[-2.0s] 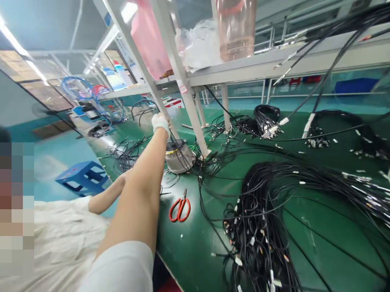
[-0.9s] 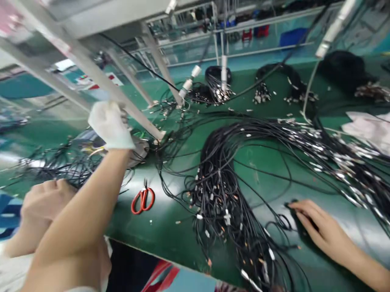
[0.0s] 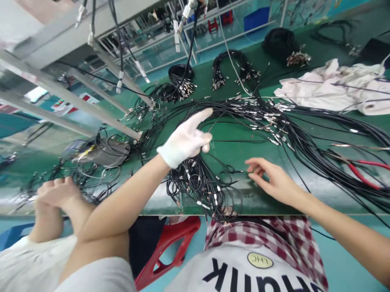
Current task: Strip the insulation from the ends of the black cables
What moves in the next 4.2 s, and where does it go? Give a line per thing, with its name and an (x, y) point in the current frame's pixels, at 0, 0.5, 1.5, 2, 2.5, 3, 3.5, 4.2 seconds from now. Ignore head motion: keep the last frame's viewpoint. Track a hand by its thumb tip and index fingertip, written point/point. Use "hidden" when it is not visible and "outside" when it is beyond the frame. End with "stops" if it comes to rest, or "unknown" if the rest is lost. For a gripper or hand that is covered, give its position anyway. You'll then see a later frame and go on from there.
black cable: (236, 172) (238, 167) (242, 191) (239, 206) (233, 266) (257, 263) (259, 260) (259, 258)
left hand: (211, 137)/(212, 119) (243, 124)/(250, 116) (189, 204)/(193, 200) (191, 207)/(198, 201) (255, 228)/(264, 220) (270, 236)/(282, 233) (260, 182)/(261, 175) (267, 189)/(261, 187)
right hand: (253, 175)/(247, 165) (235, 184)/(224, 172) unknown

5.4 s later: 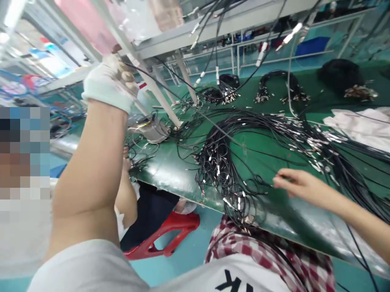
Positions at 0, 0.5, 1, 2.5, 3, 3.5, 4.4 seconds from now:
black cable: (207, 120) (184, 112) (173, 109) (139, 84) (150, 101) (161, 118) hidden

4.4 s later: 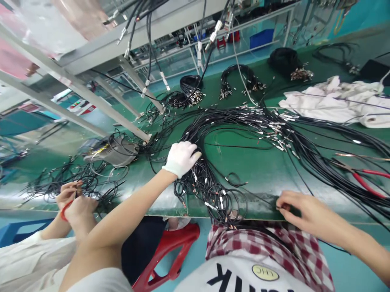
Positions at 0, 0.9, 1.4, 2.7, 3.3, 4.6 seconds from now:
red-handled pliers: (360, 176) (360, 176) (360, 176) (360, 176) (360, 176) (312, 215)
black cable: (251, 193) (279, 205) (270, 194) (273, 193) (272, 204) (281, 213)
left hand: (203, 155)/(198, 155) (271, 202)/(277, 201) (262, 194)/(265, 192) (265, 196)/(267, 194) (256, 198)/(265, 187) (271, 207)/(278, 209)
right hand: (283, 207)/(280, 210) (283, 203)/(284, 199) (276, 196)/(277, 194) (282, 191)/(279, 188) (290, 200)/(296, 213) (312, 228)/(305, 216)

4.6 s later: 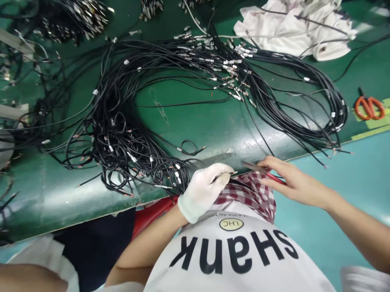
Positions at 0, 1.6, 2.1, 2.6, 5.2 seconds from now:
red-handled pliers: (265, 171) (260, 186) hidden hidden (278, 211)
black cable: (236, 178) (229, 184) (227, 215) (230, 215) (226, 201)
left hand: (226, 175)/(234, 174) (226, 181)/(229, 188) (226, 212)/(220, 224) (223, 211)/(223, 222) (215, 194)/(211, 203)
right hand: (264, 183)/(258, 172) (262, 191)/(259, 182) unknown

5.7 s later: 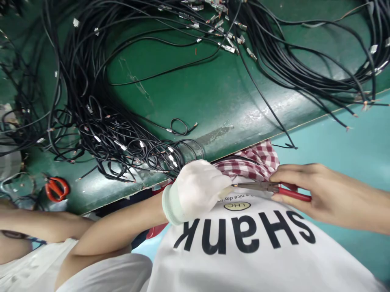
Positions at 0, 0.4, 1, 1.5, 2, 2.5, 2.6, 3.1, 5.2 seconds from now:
red-handled pliers: (279, 188) (284, 184) (266, 176) (261, 179) (293, 171) (331, 161) (327, 157) (318, 135) (302, 48)
black cable: (232, 185) (227, 178) (226, 163) (224, 175) (219, 154) (214, 135) (207, 129) (229, 121) (191, 96)
left hand: (231, 186)/(222, 194) (216, 175)/(209, 185) (217, 174)/(215, 187) (213, 180)/(211, 191) unknown
right hand: (277, 198)/(271, 191) (285, 189)/(284, 185) (264, 182)/(259, 167) (261, 184)/(256, 174) unknown

